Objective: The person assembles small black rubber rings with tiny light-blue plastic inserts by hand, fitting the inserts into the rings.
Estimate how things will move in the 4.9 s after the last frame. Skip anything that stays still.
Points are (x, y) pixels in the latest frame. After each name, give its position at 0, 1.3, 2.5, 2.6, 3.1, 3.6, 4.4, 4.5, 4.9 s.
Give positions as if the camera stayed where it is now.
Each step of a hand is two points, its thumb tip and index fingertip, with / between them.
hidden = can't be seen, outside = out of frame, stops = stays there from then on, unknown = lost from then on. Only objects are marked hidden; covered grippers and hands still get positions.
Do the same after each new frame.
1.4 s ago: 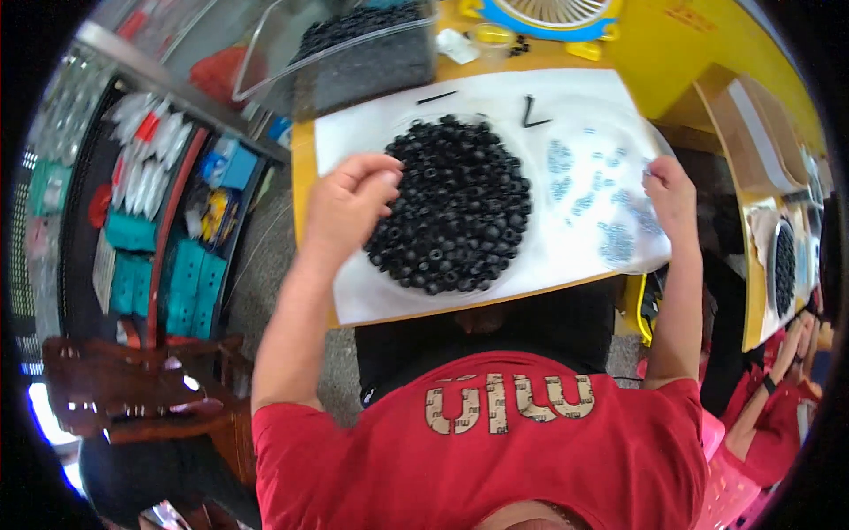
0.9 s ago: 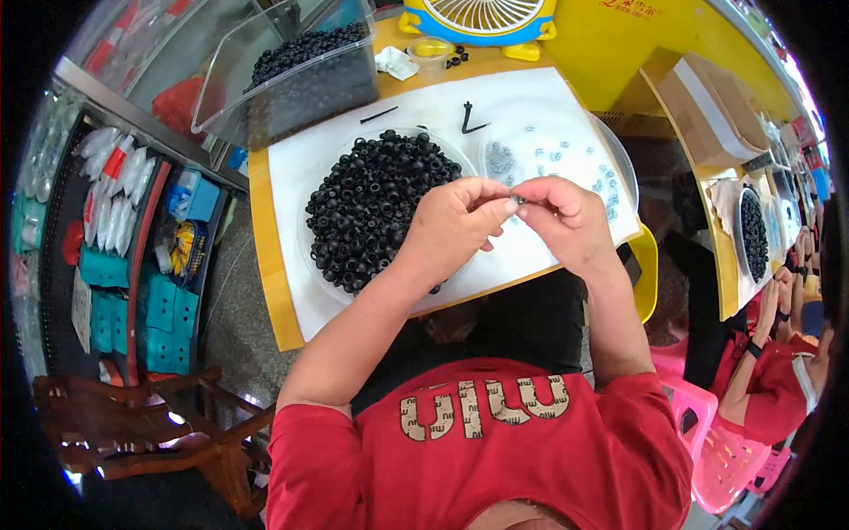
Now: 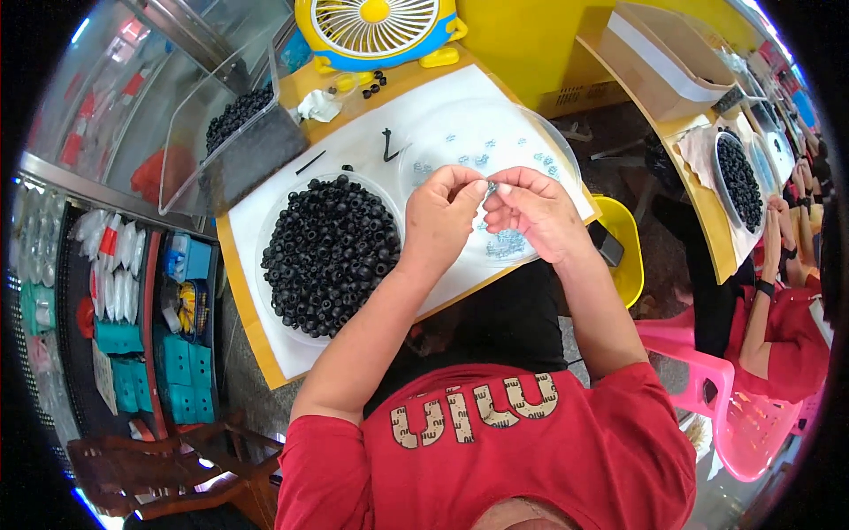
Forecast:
tiny light-blue insert: (491, 188) (462, 215) (342, 268) (341, 268) (350, 268) (350, 280) hidden hidden hidden
small black ring: hidden (313, 238) (338, 265) (336, 268) (336, 280) (349, 283) (323, 323) (327, 327) (331, 333)
left hand: (484, 182)/(485, 182) (311, 242)/(311, 233) (335, 268)/(342, 253) (331, 270)/(339, 254) (330, 282)/(335, 259) (349, 287)/(347, 268) (321, 322)/(318, 311) (325, 325)/(323, 314) (329, 332)/(330, 321)
right hand: (509, 181)/(494, 178) (473, 207)/(467, 199) (355, 262)/(348, 257) (354, 263)/(347, 258) (363, 269)/(354, 259) (363, 277)/(358, 268) (324, 228)/(317, 224) stops

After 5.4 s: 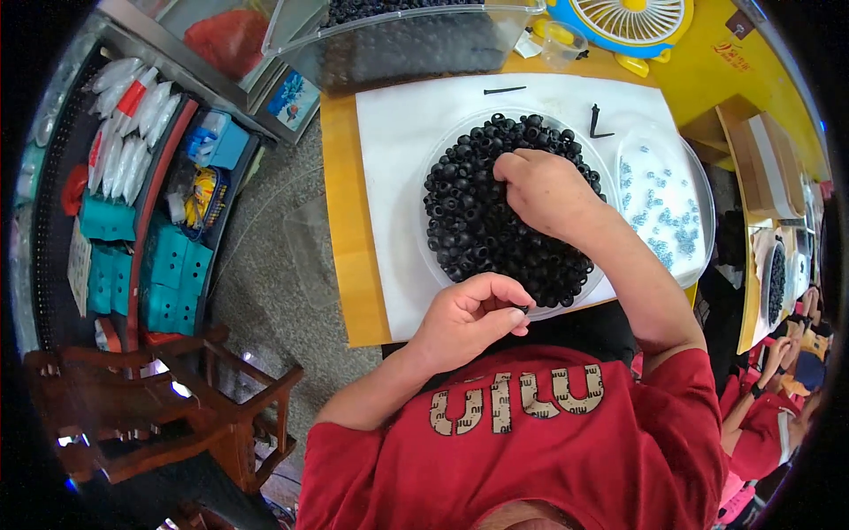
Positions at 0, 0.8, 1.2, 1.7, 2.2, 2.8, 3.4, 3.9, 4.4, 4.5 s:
small black ring: (524, 310) (539, 273) (567, 269) (568, 267) (569, 273) (573, 265) (574, 270) hidden hidden hidden
small black plug: hidden (560, 229) (588, 257) (587, 257) (580, 267) (576, 258) hidden hidden hidden hidden
left hand: (522, 309)/(530, 297) (539, 274)/(542, 255) (568, 272)/(560, 240) (569, 267)/(560, 237) (572, 275)/(560, 238) (571, 266)/(549, 231) (571, 270)/(554, 246) outside (500, 222)/(502, 207) (499, 233)/(499, 218)
right hand: (520, 181)/(506, 170) (573, 230)/(560, 213) (599, 260)/(588, 241) (602, 251)/(591, 245) (593, 261)/(584, 259) (590, 275)/(589, 251) (588, 279)/(596, 264) (703, 215)/(702, 201) (666, 201)/(662, 195) (670, 202)/(668, 197)

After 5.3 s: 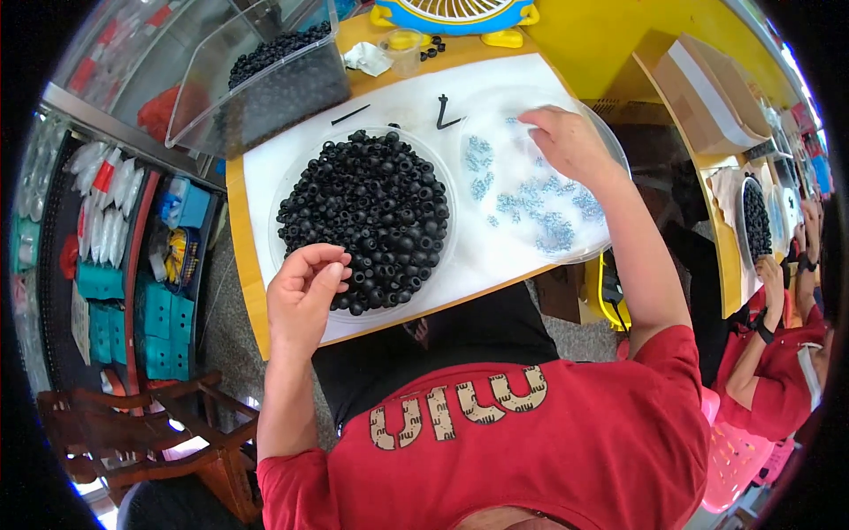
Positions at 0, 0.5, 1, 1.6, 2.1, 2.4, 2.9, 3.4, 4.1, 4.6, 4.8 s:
tiny light-blue insert: hidden hidden hidden hidden hidden (548, 185) (551, 189) (559, 182) (385, 260) (387, 237) (377, 249)
small black ring: hidden hidden hidden hidden hidden hidden (400, 238) (385, 238) (382, 261) (358, 250) (368, 254)
left hand: (341, 261)/(342, 246) (337, 264)/(341, 249) (339, 273)/(343, 258) (339, 278)/(343, 263) (335, 265)/(339, 253) (374, 246)/(375, 231) (405, 242)/(400, 227) (371, 237)/(379, 225) (375, 255)/(379, 244) (346, 246)/(357, 230) (355, 250)/(366, 234)
right hand: (541, 130)/(532, 122) (554, 183)/(549, 144) (565, 163)/(552, 146) (546, 203)/(542, 197) (555, 187)/(548, 173) (558, 180)/(549, 166) (560, 184)/(551, 170) (575, 179)/(561, 165) (405, 254)/(395, 243) (406, 230)/(393, 228) (396, 241)/(385, 235)

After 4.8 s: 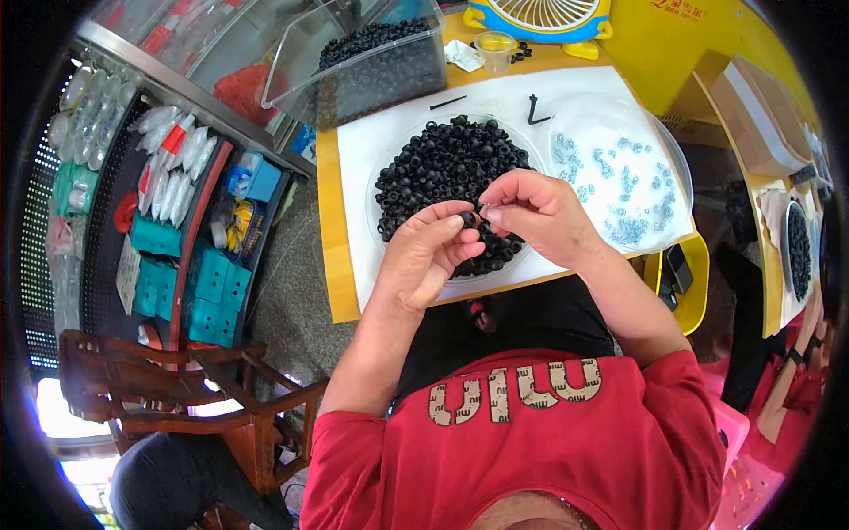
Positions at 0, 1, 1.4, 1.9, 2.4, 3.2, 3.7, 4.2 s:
small black ring: (468, 220) (469, 241) (412, 269) (420, 266) (424, 269) (432, 275) (435, 273) (476, 248)
left hand: (457, 214)/(468, 201) (464, 238)/(469, 224) (404, 264)/(409, 250) (414, 260)/(419, 249) (419, 264)/(424, 253) (427, 270)/(433, 257) (431, 268)/(436, 257) (468, 244)/(469, 230)
right hand: (499, 208)/(489, 202) (495, 254)/(484, 232) (518, 194)/(509, 185) (499, 207)/(487, 200) (529, 186)/(526, 181) (507, 236)/(499, 223) (512, 222)/(500, 215) (509, 220)/(499, 210)

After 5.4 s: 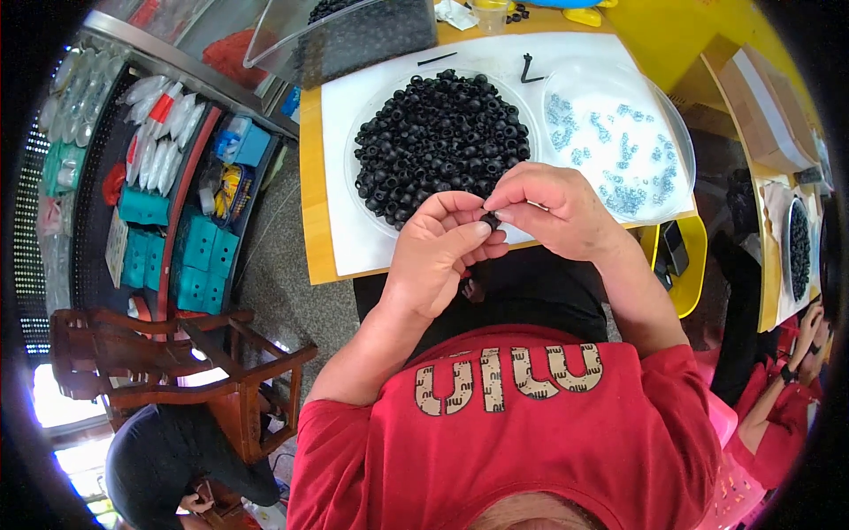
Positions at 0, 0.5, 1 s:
right hand: (511, 207)/(502, 200) (513, 232)/(505, 201) (511, 238)/(503, 209)

